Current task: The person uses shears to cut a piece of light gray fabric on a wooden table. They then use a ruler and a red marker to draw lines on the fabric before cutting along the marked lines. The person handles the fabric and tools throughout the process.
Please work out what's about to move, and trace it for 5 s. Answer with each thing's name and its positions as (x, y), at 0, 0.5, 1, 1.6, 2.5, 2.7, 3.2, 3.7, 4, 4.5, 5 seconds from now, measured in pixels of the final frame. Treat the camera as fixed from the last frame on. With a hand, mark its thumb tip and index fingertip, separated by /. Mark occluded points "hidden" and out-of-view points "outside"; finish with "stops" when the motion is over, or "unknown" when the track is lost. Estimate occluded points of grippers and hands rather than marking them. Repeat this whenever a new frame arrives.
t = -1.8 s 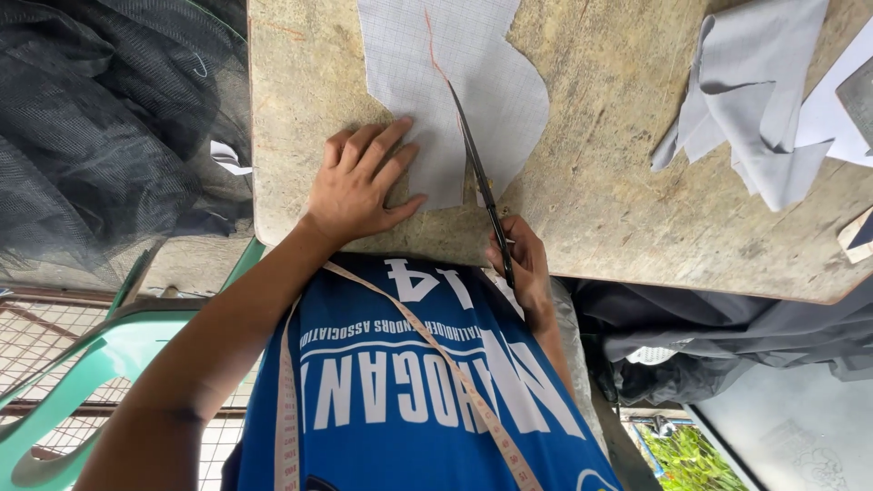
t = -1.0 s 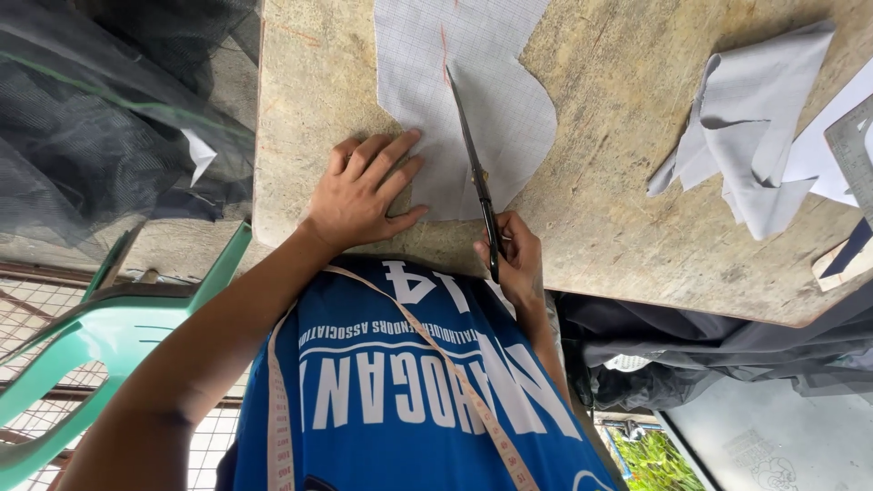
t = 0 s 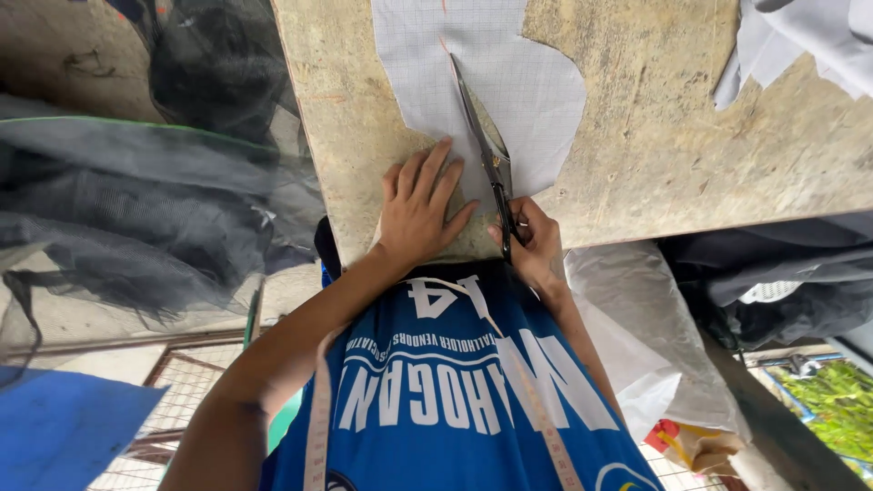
black-handled shears: (492, 161) (471, 138) (461, 106) (459, 64) outside outside outside outside outside outside outside
light gray fabric piece: (477, 89) (472, 65) (483, 40) (488, 29) outside outside outside outside outside outside outside
left hand: (475, 198)/(460, 162) (424, 108)/(397, 66) (424, 109)/(396, 64) (424, 109)/(398, 63) (423, 110)/(396, 61) (422, 109)/(395, 61) (421, 108)/(391, 61) stops
right hand: (493, 227)/(501, 221) (459, 218)/(477, 217) (437, 191)/(454, 194) (426, 152)/(441, 159) (413, 62)/(429, 71) (412, 56)/(427, 61) outside outside outside outside outside

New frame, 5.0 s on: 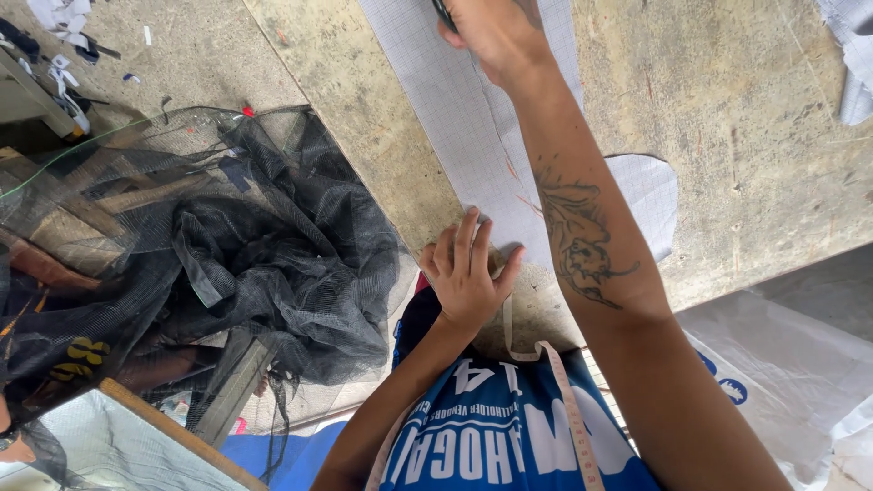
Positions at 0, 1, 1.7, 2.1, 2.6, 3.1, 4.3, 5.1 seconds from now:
black-handled shears: (445, 14) (793, 87) (779, 50) stops
light gray fabric piece: (484, 136) (520, 208) (515, 268) (515, 268) (479, 162) (455, 140) (424, 226) (481, 226)
light gray curved fabric strip: hidden hidden hidden hidden hidden hidden (574, 38) (610, 161)
red-orange marking chalk: hidden hidden hidden (648, 74) (466, 73) outside (609, 152) (453, 154)
left hand: (522, 246)/(488, 224) (506, 260)/(497, 249) (486, 268)/(496, 267) (423, 196)/(428, 190) (439, 62)/outside (446, 72)/outside (412, 62)/(422, 78) (471, 162)/(431, 83)
right hand: (454, 5)/(473, 21) (779, 59)/(796, 49) unknown

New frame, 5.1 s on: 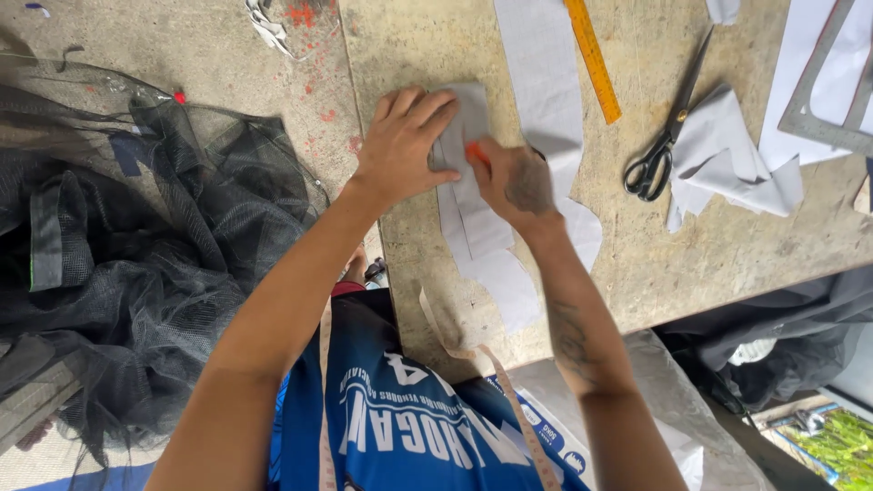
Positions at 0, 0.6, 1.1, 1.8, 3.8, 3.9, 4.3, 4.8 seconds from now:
black-handled shears: (674, 125) (674, 125) (674, 125) (674, 125) (674, 125) (674, 125) (671, 135) (627, 240)
light gray fabric piece: (475, 218) (480, 215) (475, 216) (478, 186) hidden hidden (459, 209) (463, 217)
red-orange marking chalk: (476, 151) (612, 191) (623, 240) stops
left hand: (459, 179)/(456, 105) (471, 211)/(482, 175) (496, 166)/(498, 163) (502, 269)/(475, 267) unknown
right hand: (475, 153)/(482, 155) (611, 192)/(616, 193) (523, 271)/(533, 263) (474, 290)/(497, 300) (583, 217)/(604, 205) (625, 196)/(646, 186) (622, 181)/(644, 176) (614, 276)/(612, 259)

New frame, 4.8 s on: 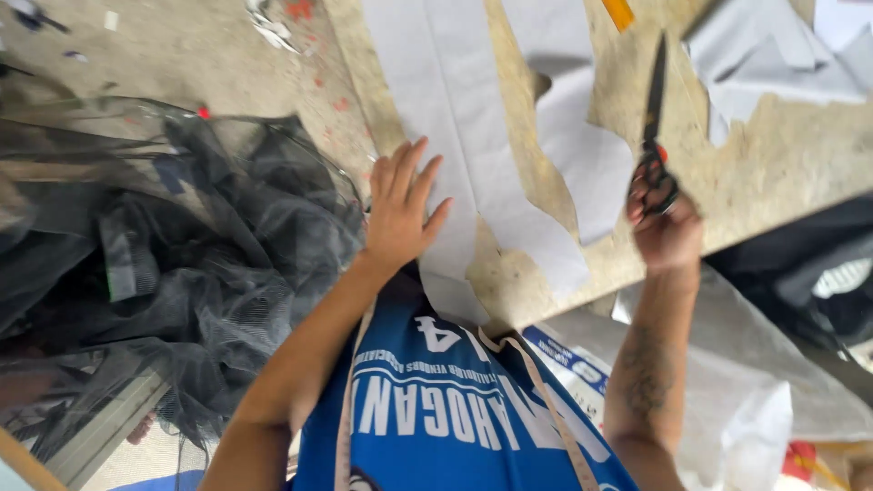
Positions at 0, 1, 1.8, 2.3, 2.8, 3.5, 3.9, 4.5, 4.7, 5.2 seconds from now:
black-handled shears: (652, 147) (497, 270) (494, 255) (491, 236) (487, 219) (474, 184) (469, 163) (458, 128) (456, 124) (449, 94)
light gray fabric piece: (461, 150) (474, 190) (473, 185) (469, 177) (470, 177) (463, 176) (461, 173) (453, 165) (452, 163) (445, 160)
left hand: (451, 197)/(441, 160) (464, 218)/(447, 168) (463, 219)/(440, 173) stops
right hand: (649, 198)/(644, 180) (500, 326)/(498, 318) (496, 312)/(497, 305) (491, 292)/(493, 288) (487, 275)/(492, 273) (473, 241)/(481, 241) (469, 223)/(477, 226) (457, 189)/(461, 190) (452, 185)/(459, 186) (445, 158)/(452, 160)

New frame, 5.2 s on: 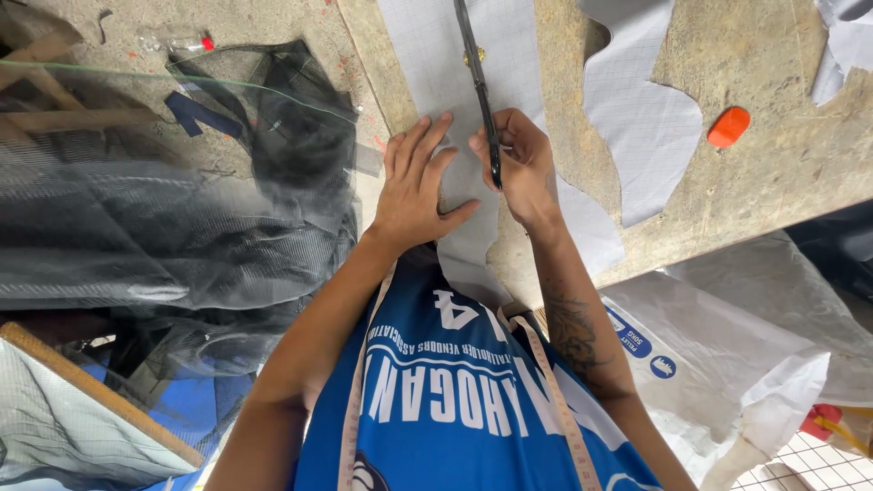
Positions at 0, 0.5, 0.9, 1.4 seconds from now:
black-handled shears: (475, 61) (471, 41) (467, 23) (468, 27)
right hand: (469, 136)/(478, 134) (464, 102)/(482, 112) (462, 101)/(473, 102) (464, 101)/(476, 104)

